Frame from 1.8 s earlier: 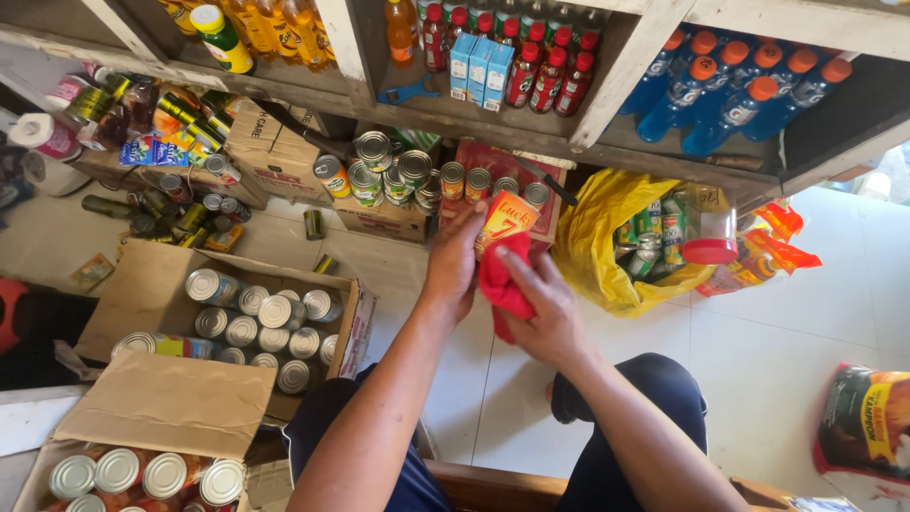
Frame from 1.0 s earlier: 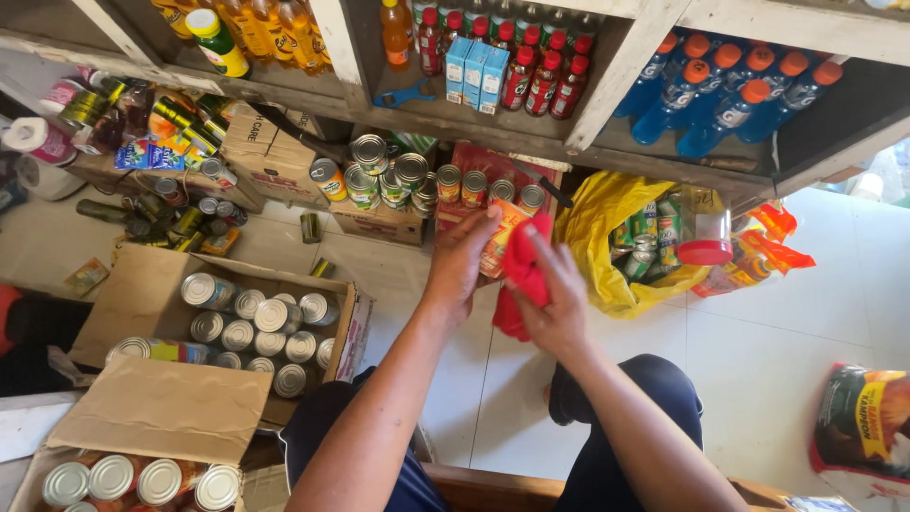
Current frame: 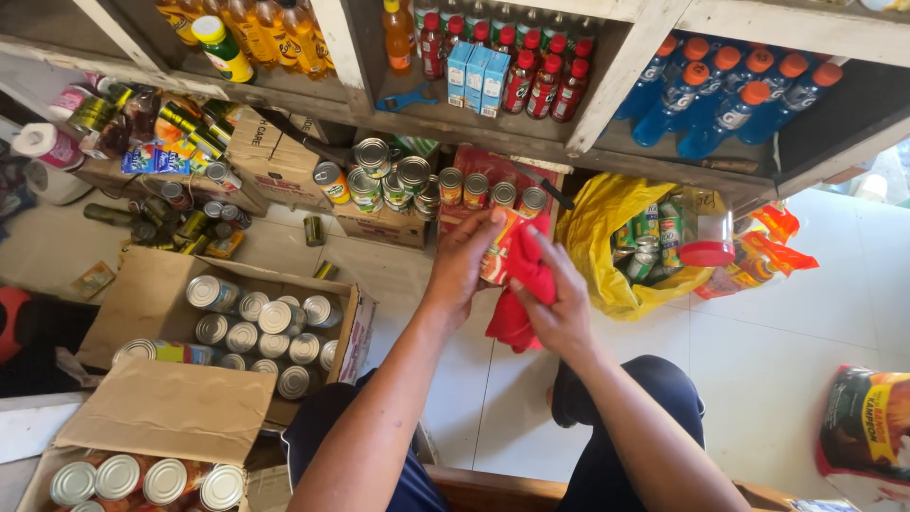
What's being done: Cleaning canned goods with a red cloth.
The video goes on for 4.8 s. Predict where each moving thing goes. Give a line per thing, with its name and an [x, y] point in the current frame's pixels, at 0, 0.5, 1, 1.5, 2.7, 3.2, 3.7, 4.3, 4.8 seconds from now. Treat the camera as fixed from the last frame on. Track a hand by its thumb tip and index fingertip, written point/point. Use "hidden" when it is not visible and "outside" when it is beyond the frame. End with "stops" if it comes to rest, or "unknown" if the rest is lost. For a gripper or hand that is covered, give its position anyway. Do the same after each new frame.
orange Lucky 7 can: [502, 245] [499, 240] [485, 229] [489, 231] [490, 234] [499, 229] [507, 229] [509, 248] [505, 241]
red cloth: [523, 282] [522, 284] [511, 303] [516, 296] [491, 306] [497, 301] [511, 284] [531, 281] [520, 292]
left hand: [503, 213]/[505, 213] [486, 204]/[503, 206] [453, 199]/[489, 205] [457, 201]/[485, 205] [454, 199]/[497, 216] [470, 202]/[496, 209] [492, 212]/[506, 203] [497, 209]/[519, 209] [491, 205]/[511, 208]
right hand: [510, 282]/[525, 229] [511, 279]/[527, 232] [496, 295]/[508, 249] [500, 291]/[518, 242] [483, 319]/[475, 287] [494, 315]/[489, 276] [500, 295]/[504, 252] [519, 280]/[536, 229] [502, 295]/[515, 244]

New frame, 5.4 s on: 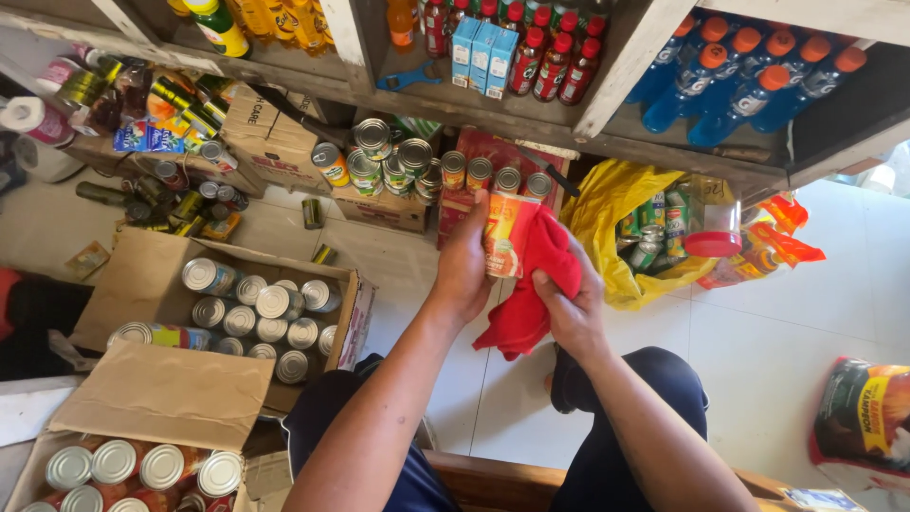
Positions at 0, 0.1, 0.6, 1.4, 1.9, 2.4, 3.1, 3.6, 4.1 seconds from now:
red cloth: [533, 282] [528, 286] [534, 291] [558, 280] [560, 281] [560, 285] [560, 274] [540, 282] [541, 287]
left hand: [479, 189]/[515, 204] [465, 186]/[505, 198] [473, 186]/[510, 198] [483, 197]/[531, 199] [478, 202]/[529, 193] [480, 197]/[534, 198] [491, 210]/[525, 196] [499, 205]/[524, 202] [488, 206]/[514, 203]
right hand: [530, 273]/[543, 227] [522, 282]/[533, 236] [540, 284]/[545, 243] [610, 267]/[571, 257] [613, 259]/[571, 259] [612, 273]/[569, 249] [588, 272]/[585, 233] [531, 292]/[536, 246] [539, 289]/[541, 256]

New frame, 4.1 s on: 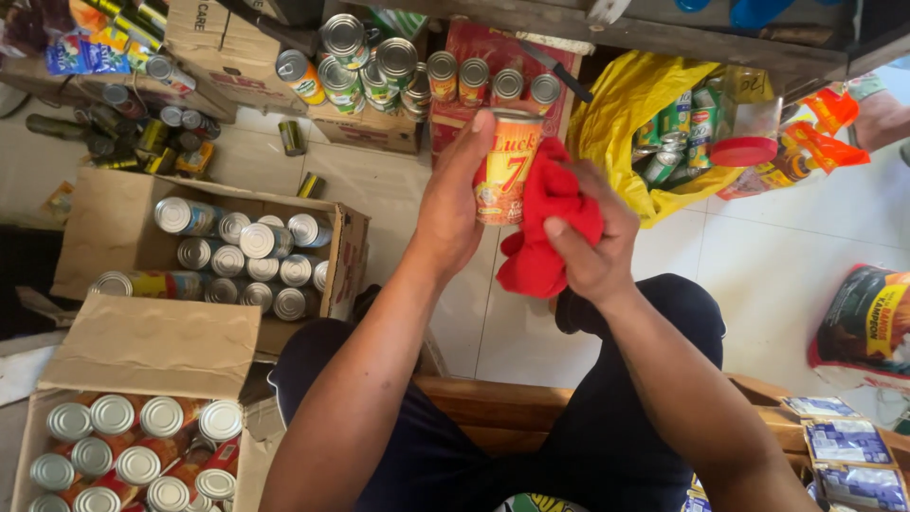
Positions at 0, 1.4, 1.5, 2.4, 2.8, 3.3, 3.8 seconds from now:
left hand: [482, 117]/[517, 112] [503, 132]/[534, 103] [503, 132]/[535, 102] [484, 115]/[514, 102] [482, 119]/[523, 109] [487, 120]/[524, 106] [491, 122]/[524, 104]
right hand: [547, 222]/[549, 179] [566, 197]/[565, 147] [564, 197]/[562, 147] [516, 226]/[532, 172] [518, 226]/[533, 172] [526, 212]/[541, 158] [529, 209]/[545, 157]

